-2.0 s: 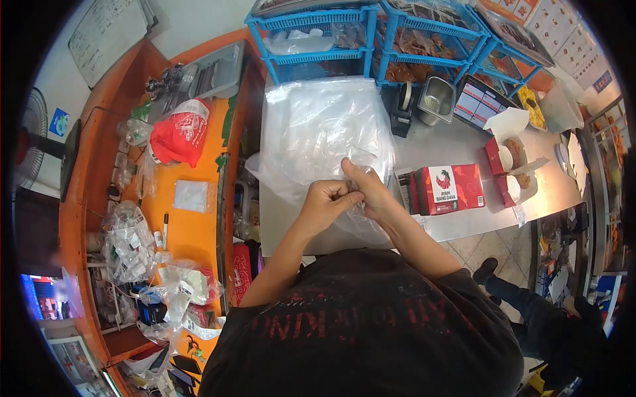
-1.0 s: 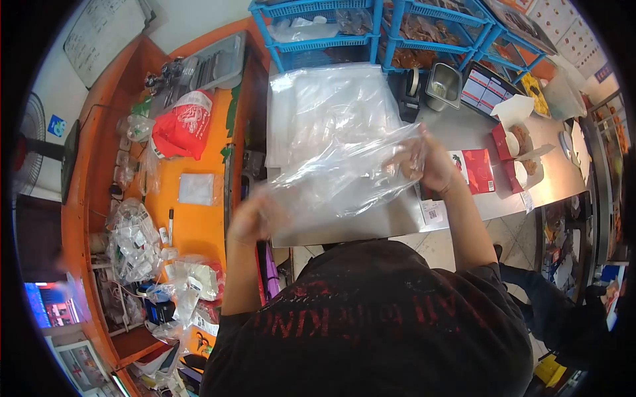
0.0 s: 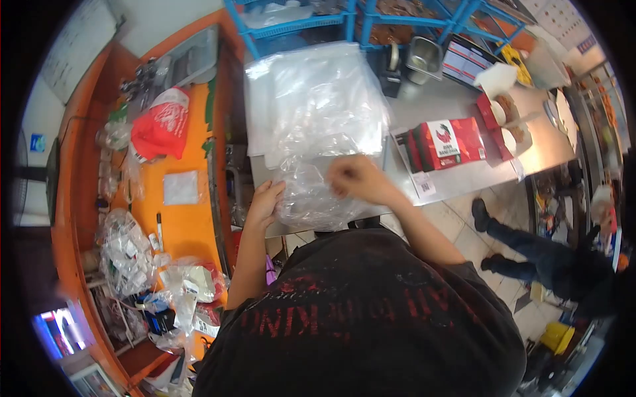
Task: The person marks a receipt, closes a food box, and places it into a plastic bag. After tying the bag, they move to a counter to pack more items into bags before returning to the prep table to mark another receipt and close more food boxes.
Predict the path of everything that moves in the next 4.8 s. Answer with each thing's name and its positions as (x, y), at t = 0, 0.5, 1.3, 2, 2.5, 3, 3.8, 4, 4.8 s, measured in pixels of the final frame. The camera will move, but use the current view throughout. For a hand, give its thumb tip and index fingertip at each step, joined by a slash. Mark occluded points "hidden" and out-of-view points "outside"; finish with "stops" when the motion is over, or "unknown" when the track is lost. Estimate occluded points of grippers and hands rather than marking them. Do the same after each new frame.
clear plastic carrier bag: (318, 187) (314, 187) (346, 178) (331, 181) (318, 152) (318, 152) (331, 174) (335, 166) (337, 193)
stack of closed red food boxes: (449, 144) (449, 144) (449, 144) (449, 144) (449, 144) (449, 144) (449, 144) (449, 144) (330, 170)
small clear plastic packet: hidden hidden hidden hidden hidden (271, 33) (423, 60) (521, 115) hidden
left hand: (280, 183)/(281, 181) (327, 211)/(325, 195) (356, 179)/(349, 171) (304, 205)/(302, 177) (293, 105)/(306, 100) (259, 34)/(251, 41) (327, 202)/(327, 196) (384, 156)/(382, 153) (303, 180)/(300, 172)
right hand: (337, 181)/(338, 162) (360, 205)/(349, 178) (427, 183)/(425, 166) (354, 181)/(340, 154) (278, 27)/(289, 18) (292, 26)/(288, 19) (449, 56)/(437, 59) (503, 110)/(495, 112) (365, 149)/(353, 158)

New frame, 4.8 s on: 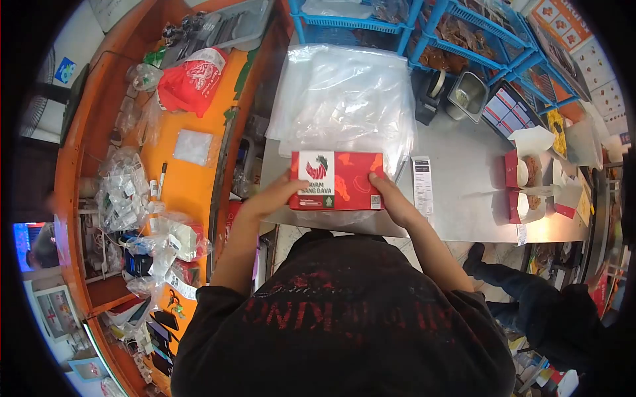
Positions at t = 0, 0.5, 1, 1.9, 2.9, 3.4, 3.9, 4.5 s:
clear plastic carrier bag: (336, 203) (338, 197) (334, 183) (332, 184) (318, 225) (362, 199) (371, 197) (358, 212)
left hand: (307, 182)/(308, 171) (285, 173)/(296, 158) (283, 169)/(280, 164) (249, 175)/(247, 164) (304, 214)/(298, 150) (337, 226)/(350, 168) (358, 196)/(369, 154) (365, 226)/(363, 217)
right hand: (377, 170)/(364, 174) (378, 163)/(386, 165) (387, 170)/(391, 170) (410, 177)/(409, 182) (306, 215)/(309, 210) (285, 262)/(287, 253) (279, 225)/(280, 217) (316, 146)/(323, 144)

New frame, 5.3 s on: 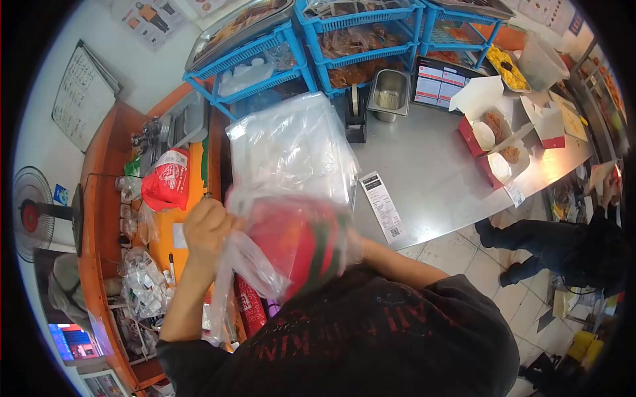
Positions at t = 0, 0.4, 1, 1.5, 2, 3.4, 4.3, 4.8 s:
clear plastic carrier bag: (283, 243) (304, 235) (308, 236) (293, 245) (302, 246) (297, 237) (295, 235) (302, 235)
stack of closed red food boxes: (293, 243) (307, 229) stops
thin cable tie: hidden hidden (393, 80) (320, 224) (320, 222) (314, 235) (304, 226) (302, 236)
left hand: (241, 220)/(230, 221) (292, 240)/(292, 240) (307, 244)/(311, 237) (302, 248)/(303, 234) (306, 247)/(308, 226) (307, 234)/(309, 229) (305, 242)/(302, 232) (299, 241)/(295, 235)
right hand: (323, 225)/(314, 213) (383, 88)/(385, 88) (391, 82)/(395, 82) (317, 223)/(311, 218) (324, 235)/(319, 227) (317, 238)/(319, 240) (313, 228)/(312, 229) (312, 228)/(312, 230)

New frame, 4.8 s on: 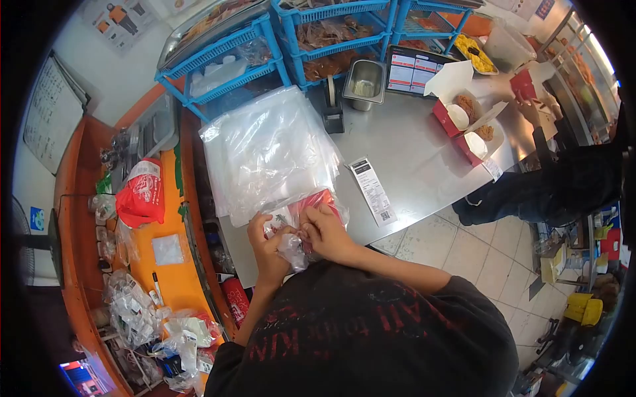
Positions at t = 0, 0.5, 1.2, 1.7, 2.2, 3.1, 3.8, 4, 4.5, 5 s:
long printed receipt: (373, 192) (373, 184) (333, 206) (333, 208) (331, 209) (306, 193) (314, 190) (310, 194) (273, 173) (295, 215)
left hand: (293, 238)/(288, 231) (300, 196)/(287, 171) (311, 185)/(314, 181) (313, 189)/(319, 184) (305, 193)/(307, 185) (300, 190)/(295, 181) (313, 186)/(305, 172) (305, 187)/(293, 172) (239, 162)/(236, 159) (251, 229)/(256, 227)
right hand: (306, 221)/(307, 223) (371, 182)/(378, 162) (398, 94)/(420, 85) (387, 98)/(406, 85) (387, 98)/(406, 86) (336, 129)/(337, 131) (332, 111)/(334, 109) (330, 122)/(330, 126) (309, 189)/(287, 150) (332, 207)/(310, 169)

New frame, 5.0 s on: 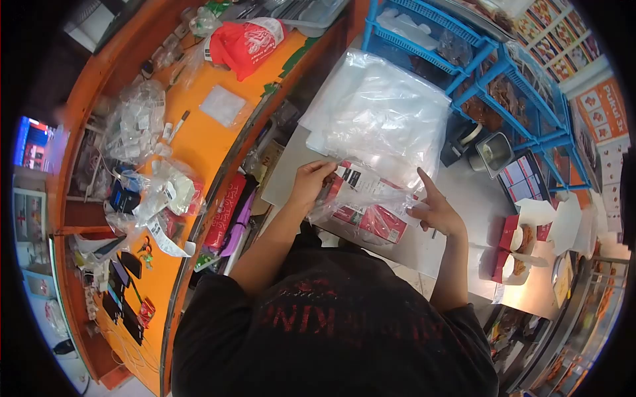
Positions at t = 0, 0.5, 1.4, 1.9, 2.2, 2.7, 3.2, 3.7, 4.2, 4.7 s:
clear plastic carrier bag: (364, 205) (364, 205) (364, 205) (364, 205) (364, 205) (364, 205) (364, 205) (341, 192) (159, 151) (133, 155)
stack of closed red food boxes: (366, 205) (366, 205) (366, 205) (366, 205) (366, 205) (366, 205) (366, 205) (354, 191) (163, 139) (136, 146)
long printed receipt: (378, 191) (383, 187) (384, 186) (380, 189) (382, 191) (382, 191) (379, 189) (358, 174) (146, 128) (121, 138)
left hand: (333, 164)/(336, 167) (324, 150)/(338, 157) (344, 169)/(343, 165) (329, 174)/(329, 173) (323, 187)/(328, 181) (412, 217)/(420, 212) (411, 216)/(417, 210) (260, 184)/(271, 183) (155, 168)/(167, 148) (122, 167)/(128, 154)
right hand: (412, 215)/(420, 172) (414, 216)/(428, 175) (415, 215)/(430, 174) (416, 213)/(426, 171) (415, 214)/(426, 175) (432, 206)/(430, 197) (402, 217)/(407, 222) (343, 185)/(343, 181) (140, 161)/(131, 155) (112, 148)/(105, 138)

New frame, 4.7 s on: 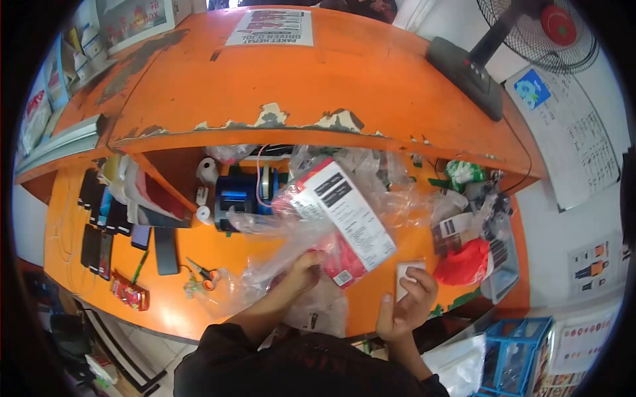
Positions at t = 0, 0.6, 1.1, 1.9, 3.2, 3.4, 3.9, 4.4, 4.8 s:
clear plastic carrier bag: (323, 226) (325, 220) (305, 230) (299, 225) (296, 232) (293, 234) (305, 239) (324, 247) (367, 271)
stack of closed red food boxes: (333, 220) (335, 215) (318, 230) (304, 226) (302, 232) (302, 233) (313, 238) (333, 249) (375, 275)
long printed receipt: (350, 213) (353, 213) (337, 224) (316, 230) (310, 237) (307, 238) (322, 242) (342, 249) (398, 282)
red bag with white print: (464, 263) (464, 263) (468, 260) (452, 285) (457, 285) (460, 277) (467, 262) (476, 260) (482, 277)
left hand: (319, 255)/(328, 233) (324, 249)/(333, 226) (309, 253)/(320, 233) (299, 247)/(302, 227) (285, 251)/(297, 232) (287, 258)/(296, 240) (296, 261)/(307, 242) (294, 276)/(306, 257) (354, 309)/(358, 279)
right hand: (382, 298)/(397, 284) (408, 298)/(415, 290) (465, 261)/(480, 258) (433, 289)/(450, 288) (430, 290)/(447, 291) (438, 284)/(455, 281) (454, 260)/(476, 257) (450, 258)/(483, 254) (411, 303)/(400, 279)

